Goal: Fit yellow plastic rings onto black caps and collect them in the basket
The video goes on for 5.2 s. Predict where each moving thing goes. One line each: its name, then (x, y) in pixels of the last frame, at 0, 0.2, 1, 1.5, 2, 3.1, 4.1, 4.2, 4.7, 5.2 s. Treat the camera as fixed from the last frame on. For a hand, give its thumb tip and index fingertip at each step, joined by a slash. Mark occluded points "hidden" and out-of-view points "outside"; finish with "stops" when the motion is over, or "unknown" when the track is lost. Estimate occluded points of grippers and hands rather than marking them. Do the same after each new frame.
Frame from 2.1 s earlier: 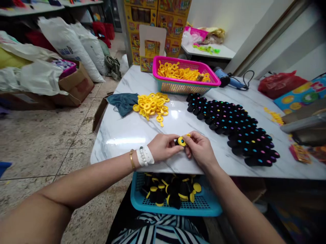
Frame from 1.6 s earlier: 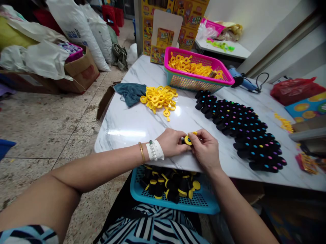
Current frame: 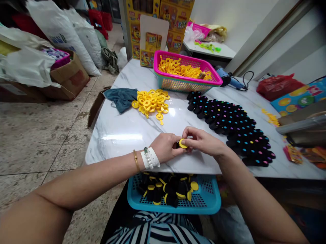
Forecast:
black cap with colored dot: hidden hidden hidden hidden (186, 136) (188, 141) (188, 142) (190, 146) (190, 149) (185, 140)
yellow plastic ring: hidden hidden (185, 135) (189, 156) (194, 138) (192, 137) (191, 138) (192, 140) (194, 145) (192, 138)
left hand: (186, 149)/(185, 147) (187, 151)/(183, 149) (178, 135)/(187, 129) (195, 109)/(191, 102) (191, 143)/(191, 136) (193, 134)/(189, 139) (194, 135)/(189, 144) (194, 137)/(188, 141) (199, 137)/(192, 153) (194, 130)/(194, 145)
right hand: (181, 141)/(184, 140) (182, 144)/(179, 137) (192, 146)/(190, 133) (186, 171)/(183, 158) (197, 136)/(194, 136) (193, 134)/(193, 136) (192, 135)/(192, 137) (193, 137)/(193, 138) (196, 141)/(197, 141) (200, 133)/(191, 131)

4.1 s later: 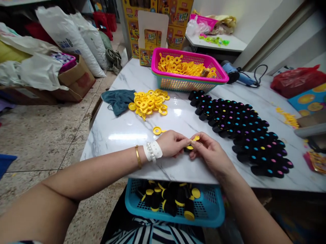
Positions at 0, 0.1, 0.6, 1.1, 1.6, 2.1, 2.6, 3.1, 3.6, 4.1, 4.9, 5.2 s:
black cap with colored dot: (187, 149) (189, 154) (189, 158) (183, 148) (179, 148) (189, 175) (186, 196) hidden hidden hidden hidden hidden
yellow plastic ring: (191, 145) (192, 148) (194, 154) (191, 145) (185, 147) (197, 179) (186, 206) hidden hidden hidden hidden hidden
black cap with blue dot: hidden hidden hidden hidden hidden hidden hidden hidden hidden (204, 116) (190, 148) (194, 154)
yellow plastic ring: (157, 131) (157, 131) (157, 131) (157, 131) (157, 131) (157, 131) (157, 131) (182, 145) (203, 147) (199, 149) (197, 148) (197, 151)
left hand: (193, 141)/(189, 151) (194, 144)/(188, 147) (199, 145)/(192, 163) (193, 137)/(193, 154) (186, 128)/(183, 153) (205, 159)/(191, 167) (198, 175)/(197, 165) (180, 142)/(178, 144) (211, 121)/(202, 113) (208, 122)/(203, 114) (201, 155)/(196, 151) (200, 152)/(199, 154)
right hand: (191, 142)/(192, 143) (193, 145)/(193, 145) (195, 149)/(197, 149) (200, 141)/(191, 137) (187, 146)/(184, 144) (190, 187)/(185, 168) (189, 207)/(190, 190) (203, 170)/(205, 155) (208, 149)/(205, 149) (204, 149)/(202, 146) (199, 145)/(201, 147) (198, 147)/(201, 149)

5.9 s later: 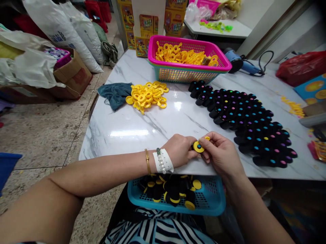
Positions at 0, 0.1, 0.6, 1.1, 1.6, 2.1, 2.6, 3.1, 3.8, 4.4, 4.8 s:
black cap with blue dot: (195, 146) (195, 148) (197, 153) (194, 148) (192, 164) hidden hidden hidden hidden hidden hidden
yellow plastic ring: (199, 146) (198, 146) (200, 148) (201, 149) (200, 165) hidden hidden hidden hidden hidden hidden
blue plastic basket: (176, 195) (176, 195) (176, 195) (176, 195) (176, 195) (176, 195) (176, 195) (176, 195) (170, 187) (164, 189) (168, 192)
left hand: (201, 156)/(199, 152) (206, 154)/(199, 151) (203, 141)/(197, 149) (205, 162)/(202, 151) (205, 184)/(198, 166) (156, 105)/(154, 106) (164, 102)/(159, 102) (169, 105)/(167, 102) (171, 132)/(168, 128) (155, 114)/(154, 109) (161, 122)/(164, 115)
right hand: (200, 139)/(203, 145) (199, 140)/(203, 145) (202, 139)/(202, 144) (214, 143)/(206, 148) (200, 165)/(204, 162) (192, 192)/(186, 184) (228, 160)/(224, 161) (178, 194)/(169, 188) (218, 190)/(218, 178) (209, 211)/(204, 193) (223, 194)/(221, 177)

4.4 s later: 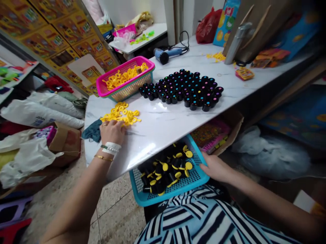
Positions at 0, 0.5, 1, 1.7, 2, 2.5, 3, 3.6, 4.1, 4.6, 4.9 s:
black cap with purple dot: hidden hidden hidden (147, 100) (153, 106) (155, 121) (156, 121) (156, 121) (157, 118) (170, 144) hidden
yellow plastic ring: hidden hidden (142, 136) (160, 125) (160, 119) (155, 118) (157, 118) (157, 118) (157, 117) (168, 145) hidden
blue plastic basket: (168, 173) (160, 170) stops
left hand: (125, 126)/(124, 124) (130, 129)/(130, 124) (144, 140)/(147, 140) (152, 100)/(146, 97) (154, 106)/(152, 104) (159, 124)/(159, 122) (156, 116)/(158, 120) (160, 121)/(159, 119) (160, 121)/(159, 120) (154, 133)/(155, 125) (137, 115)/(137, 116)
right hand: (202, 164)/(195, 155) (188, 145)/(183, 136) (164, 140)/(152, 131) (158, 124)/(157, 122) (160, 121)/(158, 121) (152, 116)/(157, 116) (153, 116)/(159, 116) (155, 114)/(159, 115) (151, 118)/(156, 118) (167, 148)/(164, 144) (176, 170)/(171, 164)

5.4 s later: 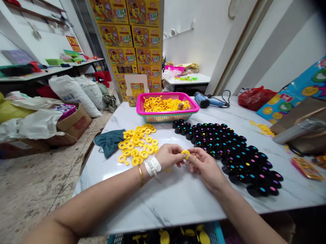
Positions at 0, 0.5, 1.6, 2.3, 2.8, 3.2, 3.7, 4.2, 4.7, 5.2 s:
black cap with blue dot: hidden (176, 128) (175, 166) (178, 171) (179, 172) (177, 168) (174, 167) (176, 173) (173, 178) (172, 170)
yellow plastic ring: (185, 155) (185, 163) (177, 165) (178, 167) (178, 168) (177, 167) (176, 167) (176, 174) (170, 176) (175, 170)
left hand: (189, 153)/(186, 157) (180, 132)/(176, 129) (178, 171)/(177, 170) (183, 161)/(183, 172) (184, 160)/(183, 170) (180, 156)/(179, 168) (182, 173)/(175, 174) (175, 178)/(173, 174) (173, 184)/(163, 178) (179, 176)/(176, 173)
right hand: (188, 155)/(189, 154) (186, 161)/(185, 163) (177, 160)/(183, 163) (179, 159)/(183, 163) (178, 164)/(181, 163) (179, 165)/(182, 163) (185, 161)/(182, 158) (183, 170)/(179, 171) (179, 173)/(178, 169) (182, 165)/(185, 171)

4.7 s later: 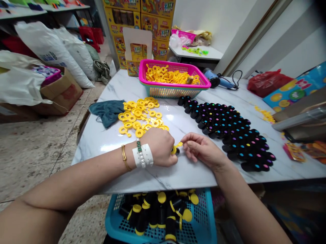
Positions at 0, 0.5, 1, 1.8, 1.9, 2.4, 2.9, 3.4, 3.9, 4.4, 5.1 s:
black cap with blue dot: (177, 151) (175, 144) (178, 145) hidden hidden hidden hidden hidden hidden hidden hidden
yellow plastic ring: (174, 149) (180, 144) (182, 145) (178, 236) hidden hidden hidden hidden hidden hidden hidden
black cap with blue dot: hidden hidden hidden hidden hidden (181, 100) (177, 118) (178, 145) (182, 145) (182, 150) (179, 146)
yellow plastic ring: hidden hidden hidden (165, 140) (168, 144) (184, 142) (189, 146) (183, 144) stops
left hand: (176, 156)/(165, 150) (182, 150)/(179, 147) (188, 155)/(182, 150) (161, 145)/(165, 141) (166, 146)/(167, 142) (180, 107)/(177, 103) (180, 124)/(178, 118) (183, 151)/(183, 150) (184, 142)/(185, 151) (184, 142)/(185, 150) (189, 154)/(186, 147)
right hand: (184, 146)/(182, 144) (188, 140)/(189, 145) (180, 144)/(186, 145) (192, 194)/(186, 178) (187, 167)/(182, 155) (186, 146)/(185, 141) (190, 144)/(189, 144) (184, 139)/(185, 142) (184, 139)/(187, 143) (186, 142)/(184, 140) (195, 137)/(190, 140)

